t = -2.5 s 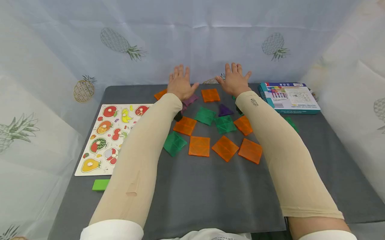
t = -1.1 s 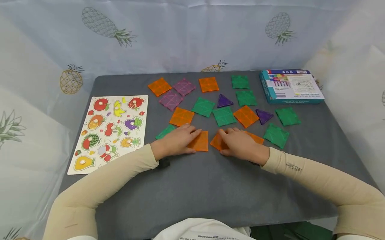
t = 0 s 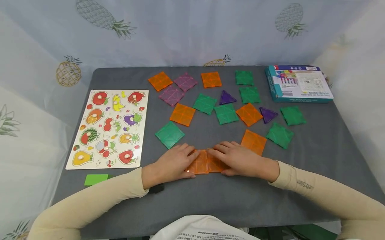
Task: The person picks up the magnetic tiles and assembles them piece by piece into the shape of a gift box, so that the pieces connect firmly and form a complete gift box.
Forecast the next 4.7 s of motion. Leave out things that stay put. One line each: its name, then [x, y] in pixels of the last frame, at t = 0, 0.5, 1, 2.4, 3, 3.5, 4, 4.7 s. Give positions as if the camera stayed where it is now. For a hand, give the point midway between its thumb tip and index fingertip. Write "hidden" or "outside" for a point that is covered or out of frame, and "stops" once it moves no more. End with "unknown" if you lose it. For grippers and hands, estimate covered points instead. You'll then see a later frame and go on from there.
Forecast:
green square magnetic tile: [170, 135] [172, 134] [174, 136] [194, 143] stops
orange square magnetic tile: [253, 143] [250, 143] [251, 142] [215, 139] [215, 141] [216, 142] [215, 144] [219, 138]
left hand: [197, 165] [172, 140] [173, 142] [192, 146] [192, 146] [196, 152] [197, 154] [184, 116]
right hand: [215, 163] [247, 148] [249, 145] [212, 144] [212, 145] [211, 148] [210, 152] [223, 119]

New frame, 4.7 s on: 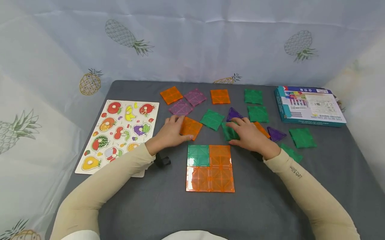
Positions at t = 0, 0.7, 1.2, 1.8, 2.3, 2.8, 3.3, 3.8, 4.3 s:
orange square magnetic tile: [198, 179] [198, 179] [198, 179] [200, 181] [200, 173] [202, 163] stops
green square magnetic tile: [199, 155] [199, 155] [199, 155] [200, 156] [202, 150] [202, 141] stops
orange square magnetic tile: [191, 128] [185, 135] [178, 155] [184, 138] stops
green square magnetic tile: [230, 131] [232, 130] [230, 122] [245, 114] [252, 107] [228, 123] [209, 142] [179, 166] [177, 166]
dark purple triangular magnetic tile: [233, 114] [233, 114] [233, 112] [238, 117] [242, 112] [215, 133] [188, 177] [173, 206] [160, 192]
left hand: [191, 128] [189, 135] [182, 157] [201, 173] [203, 166] [216, 131] [194, 180] [176, 210] [162, 186]
right hand: [229, 134] [232, 132] [234, 126] [252, 116] [257, 111] [237, 125] [212, 142] [180, 163] [178, 162]

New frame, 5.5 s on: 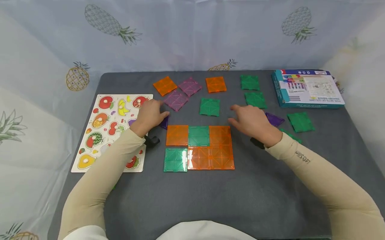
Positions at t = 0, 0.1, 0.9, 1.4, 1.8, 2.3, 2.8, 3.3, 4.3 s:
light purple square magnetic tile: [176, 100] [176, 100] [191, 109] [202, 115] [204, 114] [208, 109] stops
green square magnetic tile: [210, 107] [210, 107] [211, 105] [220, 114] [225, 108] stops
orange square magnetic tile: [256, 121] [256, 121] [256, 121] [256, 121] [253, 120] [248, 120] [243, 134] [240, 123] [240, 123]
green square magnetic tile: [256, 100] [256, 100] [256, 100] [256, 100] [256, 100] [256, 100] [256, 100] [254, 97] [249, 161]
left hand: [165, 110] [167, 108] [187, 113] [201, 124] [203, 127] unknown
right hand: [227, 117] [233, 115] [213, 109] [219, 121] [238, 111] [247, 123] [240, 137] [253, 95] [248, 164]

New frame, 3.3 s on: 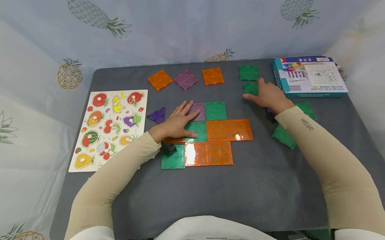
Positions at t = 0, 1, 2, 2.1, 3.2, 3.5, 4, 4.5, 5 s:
green square magnetic tile: [251, 89] [246, 157] [240, 139] stops
light purple square magnetic tile: [186, 79] [186, 79] [186, 79] [186, 79] [188, 82] [192, 135] [200, 170] [200, 166] [200, 166]
orange square magnetic tile: [213, 76] [213, 76] [213, 76] [213, 76] [213, 76] [213, 76] [210, 76] [213, 80] [223, 160]
right hand: [252, 87] [246, 159] [235, 141] [235, 141] [234, 141] [230, 124] [211, 73] [212, 79] [221, 162]

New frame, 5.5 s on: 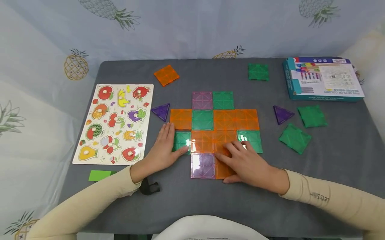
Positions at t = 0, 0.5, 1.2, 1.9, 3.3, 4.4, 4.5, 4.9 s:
orange square magnetic tile: [181, 119] [183, 117] [182, 119] [182, 119] [194, 111] stops
green square magnetic tile: [181, 142] [182, 144] [181, 141] [181, 141] [193, 131] [192, 134] stops
green square magnetic tile: [259, 72] [259, 72] [259, 72] [259, 72] [259, 72] [250, 86] stops
left hand: [179, 135] [172, 125] [177, 137] [171, 127] [196, 126] [182, 103] [177, 94] [173, 71]
right hand: [219, 170] [211, 108] [206, 105] [205, 99] [249, 89] [247, 82] [246, 85] [247, 87]

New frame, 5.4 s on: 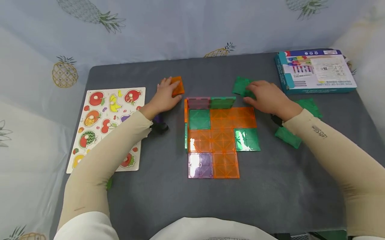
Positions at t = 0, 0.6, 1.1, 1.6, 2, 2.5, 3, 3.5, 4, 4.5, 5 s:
orange square magnetic tile: [244, 118] [242, 119] [240, 118] [238, 116] [236, 113] stops
green square magnetic tile: [247, 139] [247, 141] [243, 141] [241, 138] [239, 134] stops
light purple square magnetic tile: [200, 165] [200, 165] [200, 165] [200, 165] [198, 167] [199, 155] [200, 150] stops
orange square magnetic tile: [226, 165] [226, 165] [226, 165] [226, 165] [223, 158] [216, 154] [228, 149] stops
orange square magnetic tile: [176, 86] [172, 86] [172, 86] [172, 86] [172, 86] [172, 86] [172, 86] [177, 85] [193, 87] [201, 108] [201, 108]
green square magnetic tile: [244, 87] [244, 87] [244, 87] [244, 87] [244, 87] [244, 87] [244, 86] [244, 87] [240, 64] [234, 73] [227, 101]
left hand: [180, 87] [188, 122] [189, 124] [189, 125] [188, 125] [188, 123] [177, 96] [178, 81] [196, 91] [205, 111] [205, 110]
right hand: [246, 94] [242, 105] [240, 94] unknown

